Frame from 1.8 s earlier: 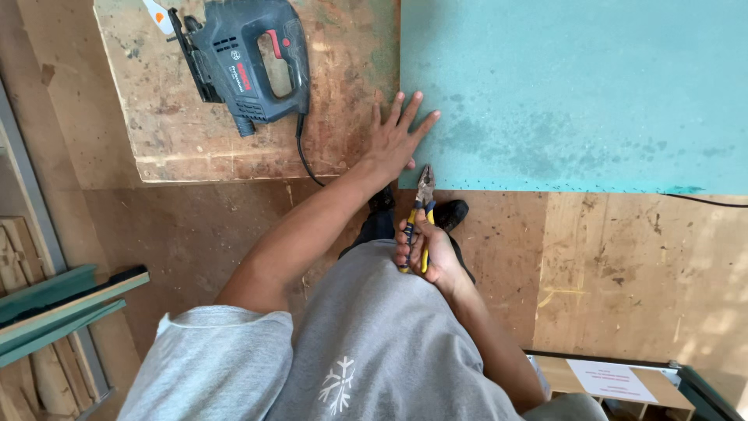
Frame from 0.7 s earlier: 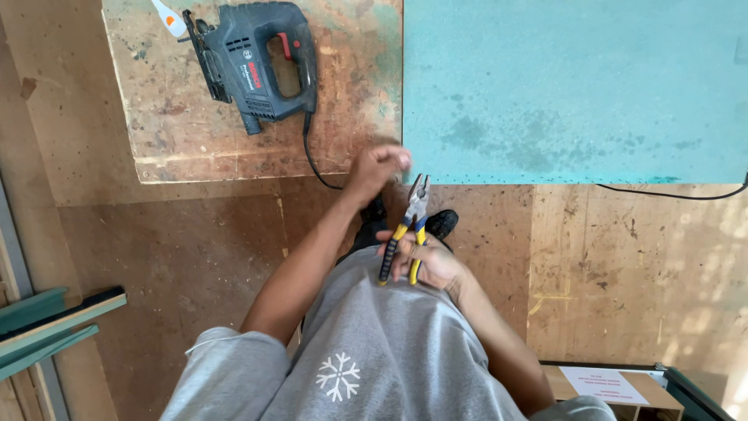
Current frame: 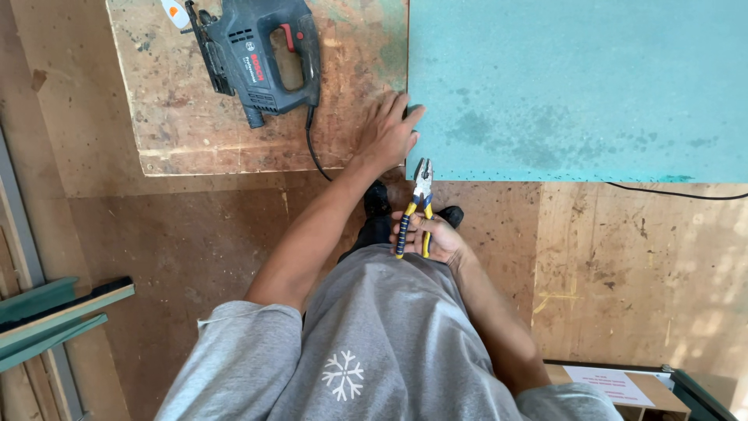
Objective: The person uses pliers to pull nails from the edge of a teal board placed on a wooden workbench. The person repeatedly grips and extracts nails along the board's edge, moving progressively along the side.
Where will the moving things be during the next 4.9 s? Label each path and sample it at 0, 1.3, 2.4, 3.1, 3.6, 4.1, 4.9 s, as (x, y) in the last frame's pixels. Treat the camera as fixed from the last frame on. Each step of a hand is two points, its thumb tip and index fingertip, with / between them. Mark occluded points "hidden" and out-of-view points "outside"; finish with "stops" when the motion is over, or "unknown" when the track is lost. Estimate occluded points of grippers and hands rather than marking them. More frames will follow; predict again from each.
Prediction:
yellow and blue handled pliers: (418, 203) (437, 196) (444, 192) (445, 193) (437, 207) (413, 189) (413, 200)
left hand: (417, 134)/(421, 109) (416, 163)/(423, 112) (422, 128)/(438, 85) (435, 153)/(455, 79) (428, 137)/(459, 78) (398, 140)/(408, 139) (403, 117)/(409, 100)
right hand: (410, 214)/(392, 214) (438, 205)/(429, 216) (445, 199)/(438, 216) (436, 192)/(441, 214) (423, 206)/(427, 227) (405, 198)/(391, 203) (406, 208)/(390, 213)

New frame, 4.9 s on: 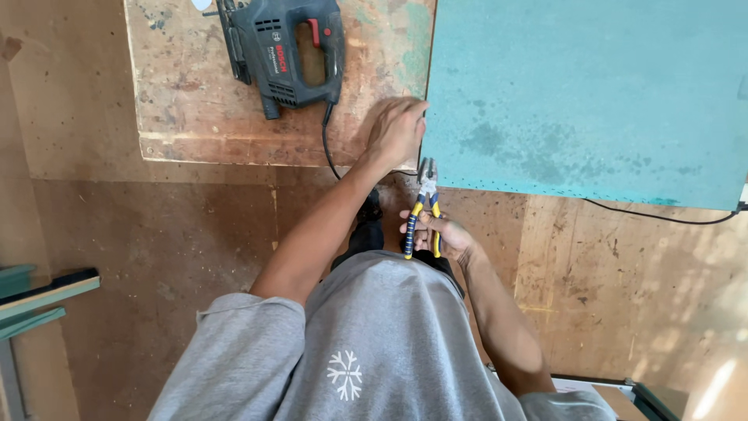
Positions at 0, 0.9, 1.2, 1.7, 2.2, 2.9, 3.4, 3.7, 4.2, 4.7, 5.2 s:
yellow and blue handled pliers: (425, 203) (427, 204) (427, 203) (446, 204) (421, 202) stops
left hand: (424, 121)/(431, 105) (416, 152)/(447, 122) (409, 152)/(446, 123) (406, 138)/(444, 122) (408, 204)/(397, 194) (407, 221)/(399, 213) (410, 221)/(401, 217) (411, 217)/(398, 213) (421, 204)/(412, 192) (439, 139)/(477, 85) (437, 136)/(477, 82)
right hand: (419, 211)/(401, 215) (424, 205)/(407, 221) (424, 203)/(408, 221) (439, 206)/(420, 213) (411, 209)/(402, 219) (418, 203)/(416, 222) (418, 203)/(405, 214) (416, 200)/(407, 213) (414, 199)/(409, 215) (420, 203)/(405, 219) (421, 201)/(406, 217)

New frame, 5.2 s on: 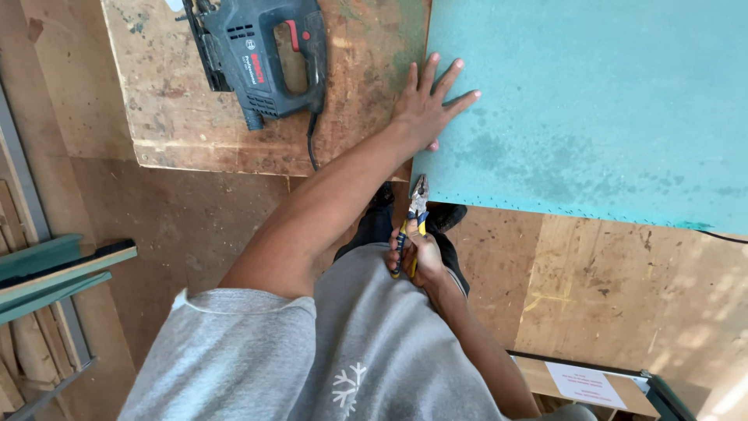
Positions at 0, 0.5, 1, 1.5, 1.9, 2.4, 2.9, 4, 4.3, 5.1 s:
yellow and blue handled pliers: (415, 220) (413, 222) (414, 222) (415, 223) (411, 223) (412, 222) (417, 225) (387, 217) (441, 237) (447, 226)
left hand: (431, 149)/(477, 90) (435, 154)/(479, 92) (434, 150)/(473, 86) (414, 183)/(421, 182) (412, 191)/(420, 193) (413, 189)/(420, 192) (412, 187)/(420, 191) (393, 142)/(396, 129) (421, 166)/(434, 137) (438, 205)/(460, 134)
right hand: (412, 218)/(396, 234) (408, 218)/(391, 232) (412, 218)/(394, 233) (405, 222)/(388, 231) (399, 228)/(396, 239) (403, 230)/(389, 228) (412, 225)/(395, 235) (370, 229)/(366, 217) (428, 248)/(418, 235) (441, 226)/(421, 233)

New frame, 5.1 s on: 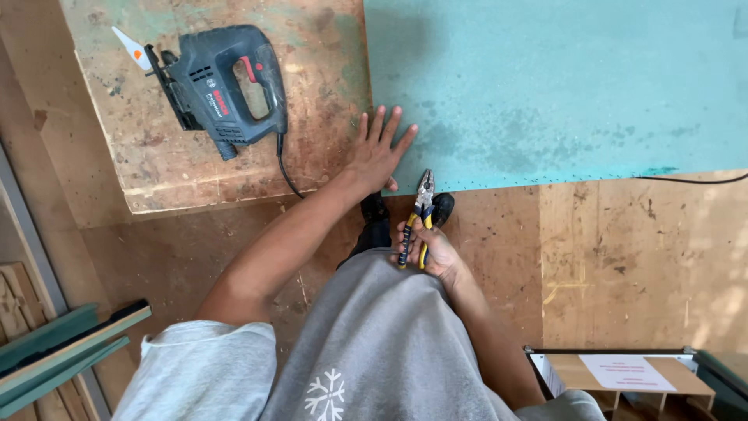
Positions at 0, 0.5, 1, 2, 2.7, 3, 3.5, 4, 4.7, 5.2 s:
yellow and blue handled pliers: (421, 215) (422, 213) (423, 210) (409, 231) (431, 216) (431, 219) (436, 205) (438, 224) (489, 245) (429, 225)
left hand: (409, 197)/(414, 126) (402, 203)/(415, 126) (403, 203)/(416, 125) (412, 178)/(418, 180) (411, 182)/(426, 137) (409, 202)/(427, 140) (403, 195)/(430, 139) (404, 195)/(429, 139) (462, 254)/(463, 256) (407, 235)/(416, 242)
right hand: (415, 216)/(397, 226) (417, 211)/(401, 226) (418, 207)/(401, 225) (392, 252)/(371, 241) (425, 220)/(408, 231) (428, 218)/(410, 233) (428, 206)/(409, 217) (420, 232)/(413, 225) (470, 234)/(457, 239) (418, 240)/(407, 234)

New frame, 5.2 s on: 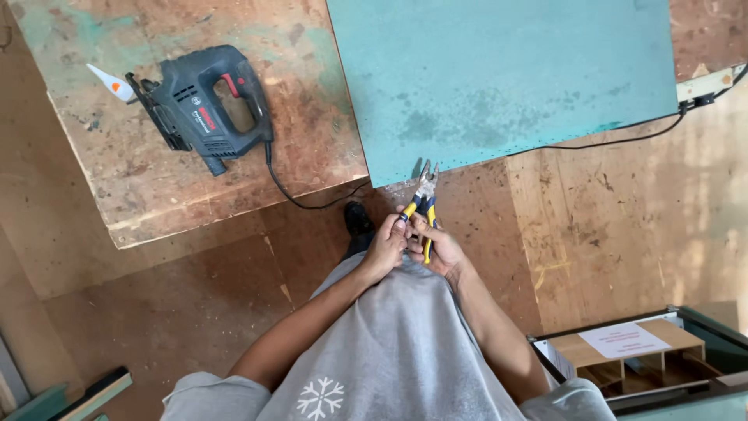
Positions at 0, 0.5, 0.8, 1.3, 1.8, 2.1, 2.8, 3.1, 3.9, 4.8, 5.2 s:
left hand: (402, 220)/(411, 226) (404, 222)/(408, 217) (401, 216)/(404, 208) (401, 220)/(403, 212) (398, 216)/(395, 212) (397, 217)/(396, 213) (399, 224)/(395, 219) (404, 177)/(408, 126) (387, 176)/(407, 125) (414, 166)/(418, 168) (355, 134)/(361, 125)
right hand: (415, 217)/(403, 214) (414, 216)/(403, 215) (416, 210)/(405, 209) (412, 211)/(402, 210) (413, 202)/(399, 210) (406, 199)/(400, 216) (408, 199)/(396, 214) (411, 198)/(396, 213) (413, 200)/(396, 213) (407, 226)/(388, 231) (406, 219)/(389, 214)

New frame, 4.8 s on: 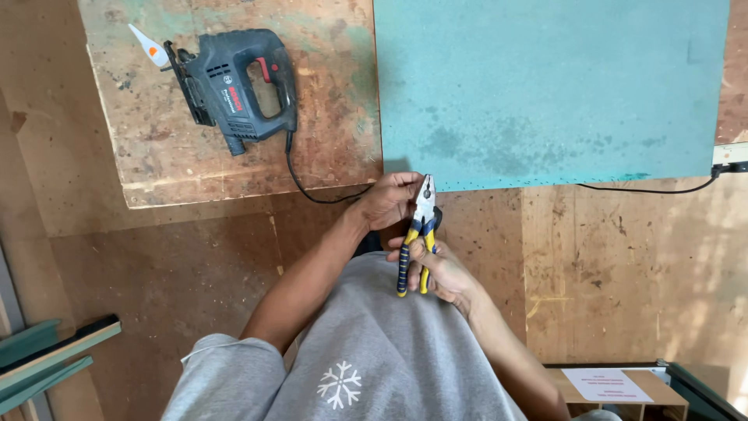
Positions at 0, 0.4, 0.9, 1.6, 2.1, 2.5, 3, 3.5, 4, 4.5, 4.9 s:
yellow and blue handled pliers: (421, 229) (422, 222) (442, 220) (443, 219) (445, 219) (458, 220) (462, 230) (444, 232) (431, 227) stops
left hand: (429, 183)/(433, 185) (376, 138)/(383, 130) (414, 161)/(417, 134) (441, 183)/(422, 134) (438, 181)/(423, 136) (429, 181)/(421, 136) (430, 182)/(422, 136) (434, 215)/(431, 207) (414, 262)/(422, 221) (424, 262)/(428, 218) (426, 257)/(429, 220)
right hand: (411, 241)/(391, 242) (412, 233)/(396, 223) (438, 227)/(423, 227) (437, 225)/(425, 234) (441, 220)/(428, 237) (452, 221)/(435, 224) (451, 236)/(445, 235) (429, 242)/(430, 243) (426, 232)/(425, 254) (437, 227)/(418, 237) (432, 226)/(417, 232)

